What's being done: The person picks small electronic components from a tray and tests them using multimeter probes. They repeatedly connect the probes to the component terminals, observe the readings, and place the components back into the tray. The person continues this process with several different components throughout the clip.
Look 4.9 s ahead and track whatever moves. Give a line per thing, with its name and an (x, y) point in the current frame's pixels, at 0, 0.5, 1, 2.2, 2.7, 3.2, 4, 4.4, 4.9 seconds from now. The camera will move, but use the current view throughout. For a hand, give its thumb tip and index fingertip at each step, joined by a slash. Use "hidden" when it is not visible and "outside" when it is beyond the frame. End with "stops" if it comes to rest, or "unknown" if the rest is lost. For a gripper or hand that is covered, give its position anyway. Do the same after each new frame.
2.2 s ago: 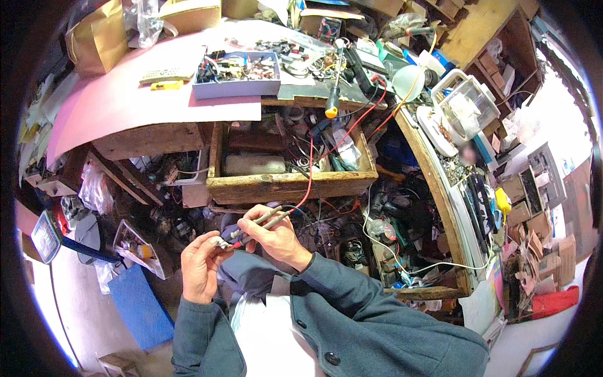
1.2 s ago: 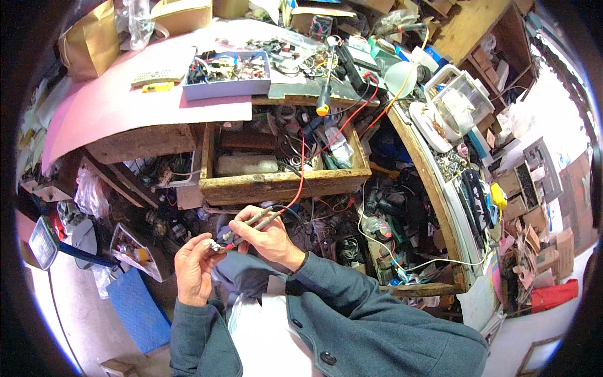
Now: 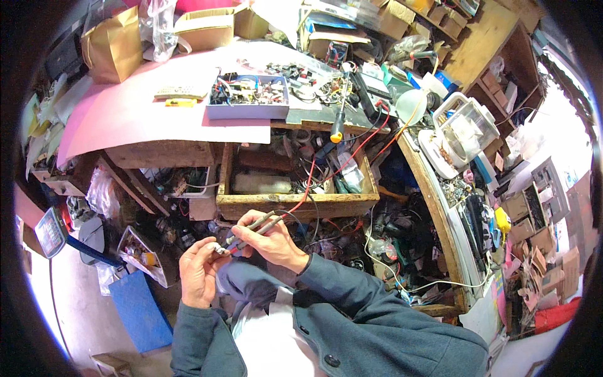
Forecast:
pair of red and black multimeter probes: (252, 231) (249, 219) (241, 173) (235, 178) (238, 177) (244, 172) (261, 153) (260, 156) (257, 157)
small white switch: (218, 248) (209, 241) (183, 191) hidden hidden hidden hidden hidden hidden
small white switch: hidden hidden hidden hidden hidden (279, 75) (225, 188) (228, 186) (223, 186)
left hand: (210, 245)/(213, 239) (199, 236)/(203, 231) (176, 191)/(175, 177) (300, 76)/(307, 74) (295, 81)/(297, 77) (273, 84)/(276, 71) (229, 194)/(224, 185) stops
right hand: (237, 229)/(238, 234) (238, 216)/(239, 220) (229, 176)/(228, 181) (228, 189)/(226, 190) (230, 187)/(229, 189) (236, 180)/(233, 181) (254, 144)/(248, 147) (252, 147)/(248, 151) (246, 151)/(244, 157)

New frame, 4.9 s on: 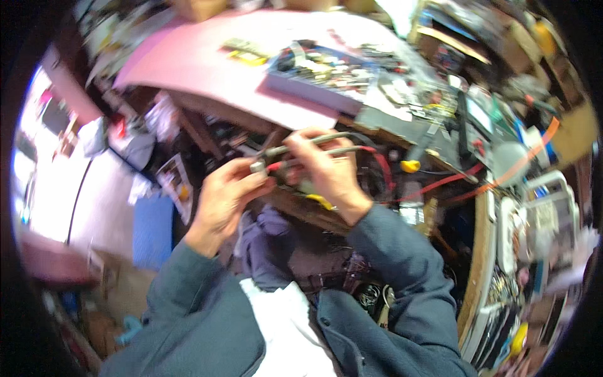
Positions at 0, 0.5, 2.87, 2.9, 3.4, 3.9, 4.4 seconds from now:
pair of red and black multimeter probes: (306, 151) (309, 149) (307, 149) (308, 150) (286, 163) stops
small white switch: (257, 167) (255, 167) (235, 151) (230, 144) (374, 66) hidden hidden
left hand: (260, 173)/(262, 163) (256, 177)/(255, 163) (241, 159)/(237, 145) (236, 152)/(232, 138) (368, 73)/(369, 63) (393, 68)/(394, 64) (376, 50)/(377, 48)
right hand: (294, 139)/(290, 145) (289, 140)/(286, 144) (294, 139)/(287, 147) (291, 141)/(285, 150) (271, 161)/(272, 167) (268, 163)/(270, 169) (269, 165)/(271, 172)

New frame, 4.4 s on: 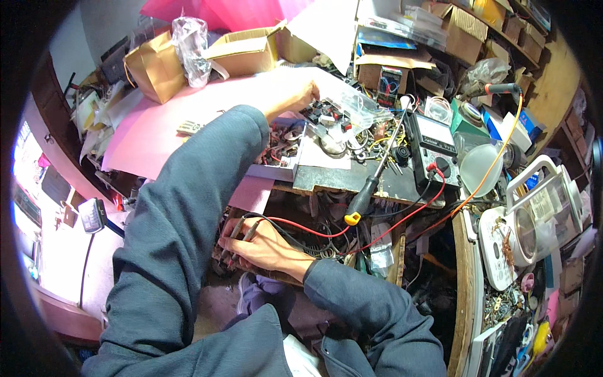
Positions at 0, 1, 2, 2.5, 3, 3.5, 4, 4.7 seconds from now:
pair of red and black multimeter probes: (237, 238) (238, 239) (255, 221) (257, 217) (258, 217) (256, 221) (257, 220) (252, 222)
small white switch: hidden (300, 93) (211, 240) (223, 237) (226, 236) (225, 236) (226, 235) (219, 238)
left hand: (313, 100)/(315, 96) (296, 98)/(297, 85) (205, 248)/(212, 234) (222, 246)/(227, 236) (226, 244)/(229, 234) (226, 244)/(228, 235) (228, 243)/(227, 236) (221, 245)/(220, 237)
right hand: (222, 242)/(227, 247) (223, 242)/(229, 245) (248, 211)/(246, 213) (249, 205)/(248, 206) (250, 207)/(250, 206) (246, 210)/(248, 211) (248, 211)/(249, 209) (235, 213)/(237, 218)

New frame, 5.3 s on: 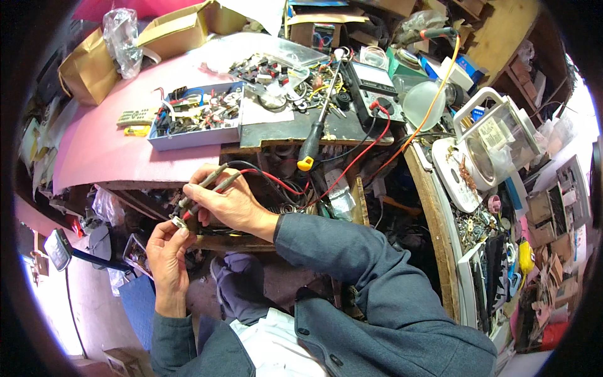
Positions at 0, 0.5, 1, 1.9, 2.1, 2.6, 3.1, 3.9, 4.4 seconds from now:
pair of red and black multimeter probes: (208, 190) (206, 191) (210, 191) (210, 190) (209, 196) (200, 214) (201, 216) (195, 214) (196, 215)
small white switch: (179, 222) (179, 223) (182, 222) (172, 217) (144, 196) (221, 78) hidden hidden hidden
left hand: (182, 229)/(179, 221) (184, 229)/(178, 221) (184, 229)/(177, 222) (176, 223)/(170, 216) (150, 202)/(145, 193) (220, 90)/(220, 78) (278, 79)/(269, 72) (236, 58)/(233, 57) (242, 60)/(243, 55)
right hand: (188, 188)/(191, 193) (188, 188)/(190, 193) (190, 188)/(194, 195) (190, 187)/(194, 193) (188, 199)/(193, 203) (185, 222)/(190, 223) stops

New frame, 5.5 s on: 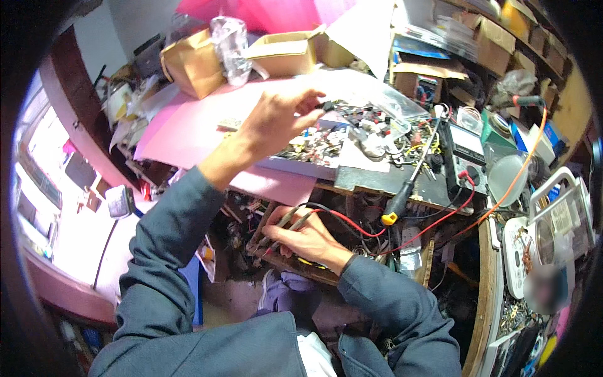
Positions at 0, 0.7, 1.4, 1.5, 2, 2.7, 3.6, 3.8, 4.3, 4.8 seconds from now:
pair of red and black multimeter probes: (283, 229) (298, 214) (295, 219) (297, 218) (298, 215) (291, 221) stops
small black switch: (327, 107) (252, 243) (250, 242) (250, 242) (249, 240) (251, 241) (245, 246) stops
left hand: (315, 116)/(317, 100) (246, 249)/(246, 236) (244, 247)/(243, 235) (244, 246)/(243, 234) (244, 245)/(243, 233) (240, 246)/(243, 236) (233, 247)/(238, 239) stops
right hand: (265, 232)/(269, 236) (297, 197)/(292, 201) (290, 205)/(288, 210) (292, 202)/(289, 208) (295, 198)/(291, 206) (285, 204)/(283, 211) (278, 206)/(278, 216) stops

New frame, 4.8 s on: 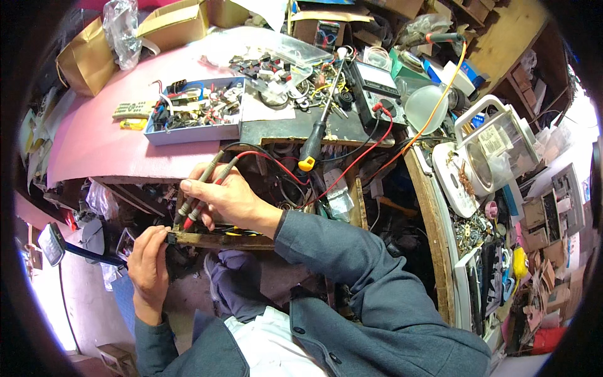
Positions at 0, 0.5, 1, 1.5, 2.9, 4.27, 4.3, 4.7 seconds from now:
pair of red and black multimeter probes: (203, 189) (202, 192) (204, 193) (196, 212) (193, 210) (201, 206) (201, 207) (209, 202)
small black switch: (171, 238) (171, 240) (162, 236) (209, 64) hidden hidden hidden hidden
small white rectangular switch: hidden hidden hidden hidden hidden (188, 59) (178, 69) (131, 207)
left hand: (161, 243)/(162, 231) (163, 246)/(164, 233) (151, 242)/(152, 229) (205, 70)/(210, 59) (240, 52)/(236, 50) (188, 67)/(197, 40) (180, 79)/(187, 48) (134, 216)/(120, 189)
right hand: (186, 183)/(191, 194) (186, 186)/(191, 194) (189, 187)/(193, 197) (179, 218)/(187, 223) (180, 225)/(187, 229) (183, 215)/(191, 219) (184, 214)/(191, 218) (193, 208)/(196, 209)

